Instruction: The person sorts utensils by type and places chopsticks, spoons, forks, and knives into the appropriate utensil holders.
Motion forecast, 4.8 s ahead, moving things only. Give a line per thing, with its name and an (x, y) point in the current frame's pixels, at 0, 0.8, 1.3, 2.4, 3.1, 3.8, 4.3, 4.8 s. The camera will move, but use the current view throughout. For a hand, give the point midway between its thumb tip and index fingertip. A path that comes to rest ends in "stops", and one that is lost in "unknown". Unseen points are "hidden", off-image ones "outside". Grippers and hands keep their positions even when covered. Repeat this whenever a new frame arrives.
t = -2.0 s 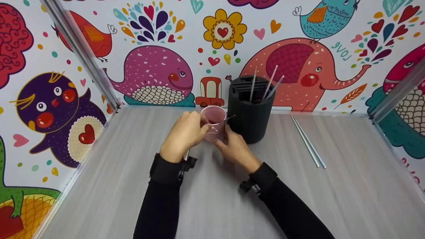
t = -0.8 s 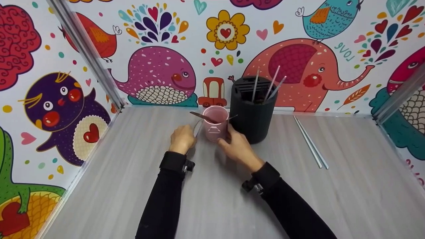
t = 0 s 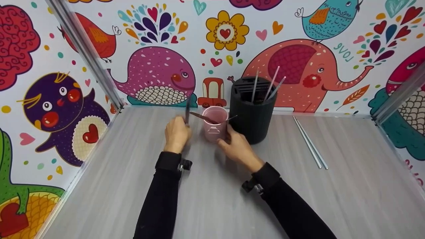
silver table knife: (187, 118) (174, 91) (206, 101) (217, 114) (216, 119) stops
left hand: (186, 129) (182, 96) (211, 106) (219, 118) (218, 124) (218, 114) (250, 126) (247, 119)

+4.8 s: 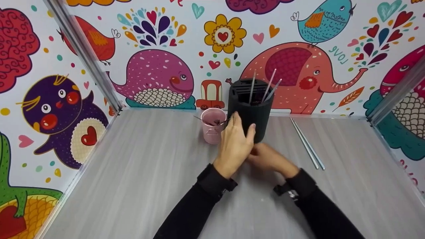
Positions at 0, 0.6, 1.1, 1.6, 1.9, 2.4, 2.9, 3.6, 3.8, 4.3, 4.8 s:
light blue chopstick: (309, 143) (309, 143) (308, 141) (311, 129) (318, 104) (328, 78) (298, 79) (271, 93) stops
left hand: (245, 120) (242, 119) (241, 117) (240, 116) stops

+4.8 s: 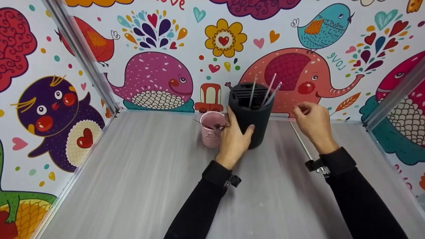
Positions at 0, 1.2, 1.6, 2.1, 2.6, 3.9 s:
pale green chopstick: (304, 147) (298, 137) (303, 106) (324, 87) (296, 90) (268, 98)
right hand: (293, 110) (294, 137) (300, 107) (325, 85) (292, 93) (267, 107)

